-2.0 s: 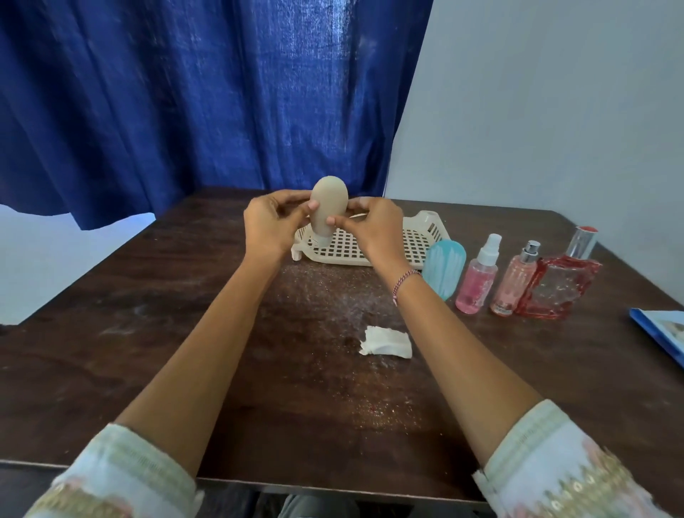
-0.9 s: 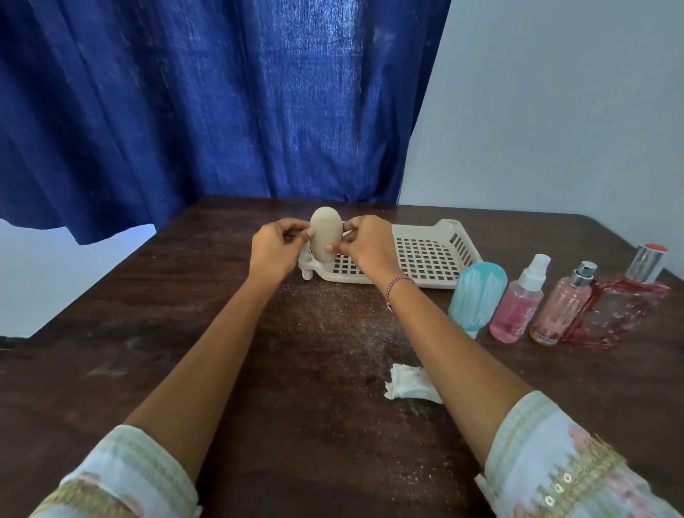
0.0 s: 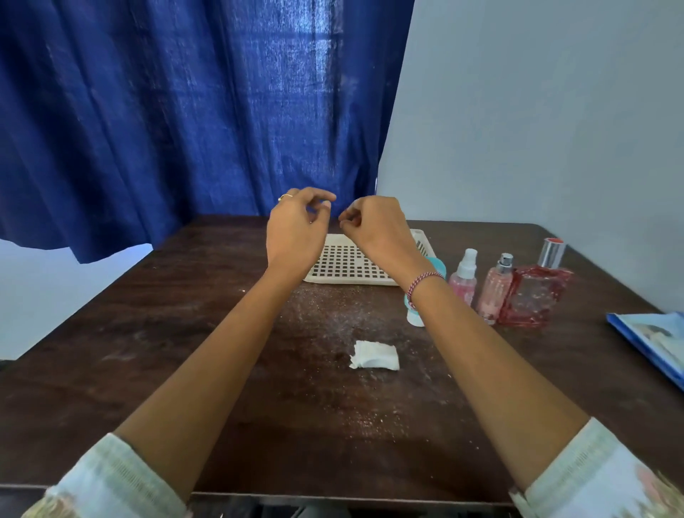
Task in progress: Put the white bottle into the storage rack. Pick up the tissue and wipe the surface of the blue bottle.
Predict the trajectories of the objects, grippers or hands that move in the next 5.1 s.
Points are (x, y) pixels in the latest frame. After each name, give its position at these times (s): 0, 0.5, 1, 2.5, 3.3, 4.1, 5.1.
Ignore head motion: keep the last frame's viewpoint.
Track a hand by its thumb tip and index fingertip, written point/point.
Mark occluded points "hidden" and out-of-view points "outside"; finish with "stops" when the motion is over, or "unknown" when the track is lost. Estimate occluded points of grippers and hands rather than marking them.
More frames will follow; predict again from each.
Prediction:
blue squeeze bottle with white cap: (430, 280) (430, 280) (430, 280) (367, 294) (367, 295) (368, 300) (373, 297)
small white tissue: (375, 356) (375, 356) (375, 356) (371, 357) (382, 248) (369, 265) (370, 272)
left hand: (324, 200)/(334, 197) (395, 208)/(411, 208) (414, 249)/(419, 240) (360, 262)/(383, 252) (365, 265)/(379, 257) (367, 268)/(385, 261) (375, 267)/(389, 250)
right hand: (347, 216)/(343, 220) (417, 215)/(415, 234) (452, 252)/(443, 235) (368, 359)/(364, 339) (384, 248)/(378, 232) (368, 269)/(371, 257) (377, 274)/(380, 267)

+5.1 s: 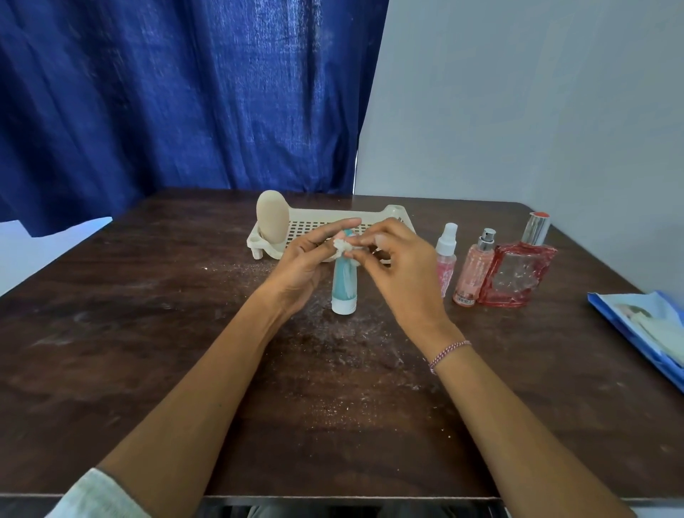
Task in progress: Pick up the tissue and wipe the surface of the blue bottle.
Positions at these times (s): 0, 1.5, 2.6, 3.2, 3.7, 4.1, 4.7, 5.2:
small white tissue: (342, 248) (336, 276) (350, 282) (341, 279) (351, 267) (352, 261) (363, 253) (340, 274)
left hand: (348, 242)/(363, 222) (340, 231)/(348, 218) (326, 230)/(341, 215) (328, 233)/(347, 219) (335, 236)/(354, 220) (341, 237)/(359, 223) (347, 244)/(367, 228) (342, 241)/(357, 229)
right hand: (348, 249)/(353, 242) (340, 281)/(346, 271) (345, 280)/(354, 274) (343, 275)/(348, 274) (357, 262)/(360, 263) (360, 259)/(364, 260) (369, 251)/(372, 250) (349, 275)/(347, 268)

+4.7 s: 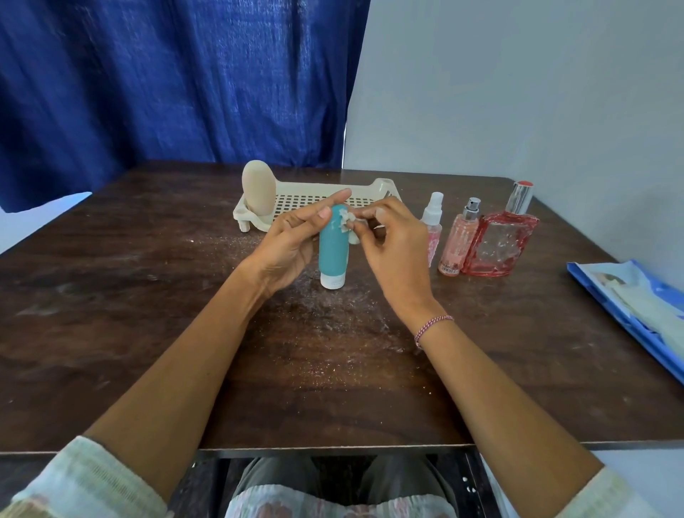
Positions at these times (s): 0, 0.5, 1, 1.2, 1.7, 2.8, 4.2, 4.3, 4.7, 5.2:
blue squeeze bottle with white cap: (333, 247) (331, 246) (328, 243) (329, 244) (326, 241) (331, 243) (325, 239) (324, 239) (313, 238) (319, 243)
small white tissue: (349, 222) (327, 243) (342, 243) (345, 228) (340, 241) (350, 234) (337, 259) (334, 266) (325, 262) (322, 254)
left hand: (333, 211)/(353, 196) (328, 208)/(344, 199) (321, 207)/(346, 203) (323, 206)/(346, 205) (320, 202)/(342, 200) (326, 203)/(346, 204) (317, 201)/(336, 201) (317, 201)/(336, 199) (301, 199)/(319, 196) (324, 199)/(332, 203)
right hand: (355, 219)/(358, 219) (335, 244)/(333, 237) (347, 240)/(349, 233) (352, 228)/(351, 221) (344, 242)/(345, 232) (352, 236)/(355, 228) (341, 264)/(341, 252) (336, 270)/(336, 258) (329, 262)/(327, 252) (326, 257)/(323, 246)

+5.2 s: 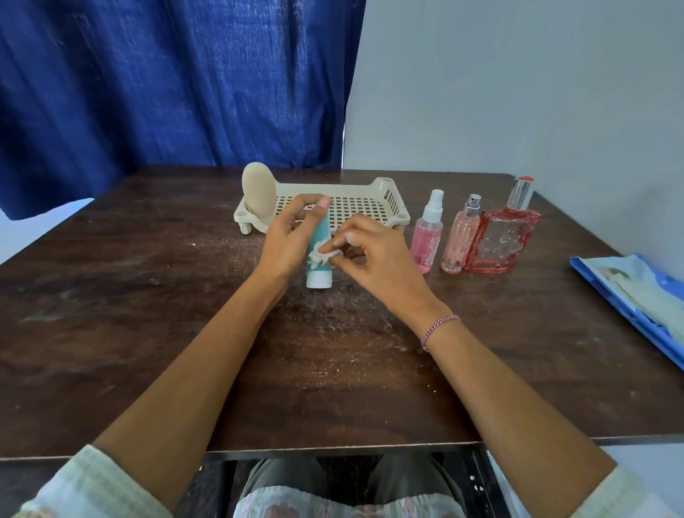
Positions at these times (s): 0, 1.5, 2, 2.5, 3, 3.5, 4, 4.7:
blue squeeze bottle with white cap: (320, 244) (318, 235) (326, 235) (331, 238) (335, 243) (335, 240) (336, 241) (338, 246)
small white tissue: (323, 254) (326, 256) (323, 252) (336, 242) (337, 238) (329, 247) (326, 247) (348, 224)
left hand: (324, 199)/(332, 203) (309, 206)/(316, 185) (318, 209)/(325, 184) (325, 210)/(337, 186) (334, 214)/(343, 190) (335, 214)/(345, 191) (334, 210)/(348, 189) (336, 216)/(353, 192)
right hand: (328, 257)/(324, 246) (332, 259)/(323, 244) (324, 254)/(325, 246) (338, 240)/(338, 230) (344, 235)/(344, 230) (338, 242)/(336, 238) (336, 242)/(334, 237) (347, 222)/(352, 219)

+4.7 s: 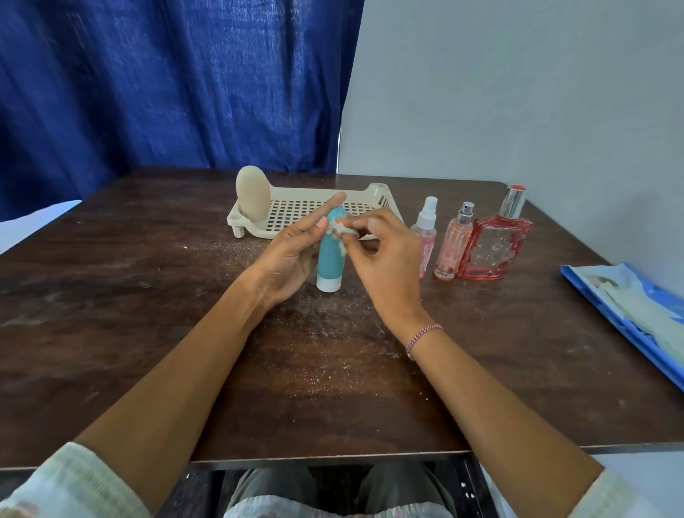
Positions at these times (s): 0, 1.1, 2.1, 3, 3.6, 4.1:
blue squeeze bottle with white cap: (331, 251) (336, 253) (338, 252) (330, 245) (320, 236) (308, 230)
small white tissue: (342, 230) (361, 212) (361, 216) (356, 227) (344, 238) (330, 253)
left hand: (330, 221)/(347, 198) (338, 234)/(352, 221) (340, 225)/(355, 226) (331, 215)/(351, 214) (311, 199)/(334, 203) (294, 192)/(316, 194)
right hand: (342, 227)/(346, 225) (359, 211)/(362, 209) (367, 214)/(363, 207) (361, 220)/(359, 211) (347, 232)/(344, 221) (332, 250)/(328, 237)

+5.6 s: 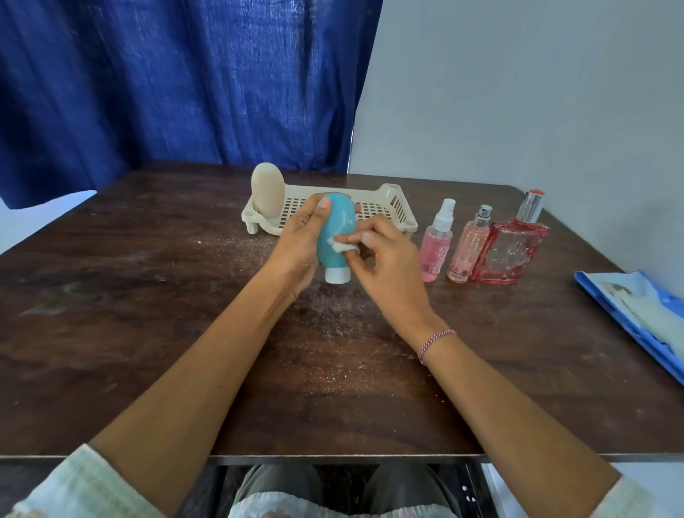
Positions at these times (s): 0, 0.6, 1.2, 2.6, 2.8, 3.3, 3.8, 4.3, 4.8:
blue squeeze bottle with white cap: (336, 236) (341, 242) (346, 256) (312, 225) (318, 229) (339, 251) (299, 225) (291, 230) (308, 229)
small white tissue: (343, 246) (355, 233) (374, 220) (317, 263) (325, 258) (367, 222) (324, 252) (309, 259) (324, 237)
left hand: (329, 200)/(348, 204) (339, 204)/(357, 207) (354, 213)/(371, 220) (305, 184)/(328, 203) (314, 184)/(343, 209) (346, 202)/(366, 221) (280, 190)/(312, 193) (270, 209)/(293, 211) (297, 205)/(312, 210)
right hand: (347, 246)/(343, 236) (357, 233)/(356, 228) (387, 217)/(381, 204) (322, 258)/(314, 241) (328, 252)/(323, 239) (376, 217)/(374, 210) (322, 251)/(322, 238) (314, 261)/(308, 253) (330, 239)/(332, 233)

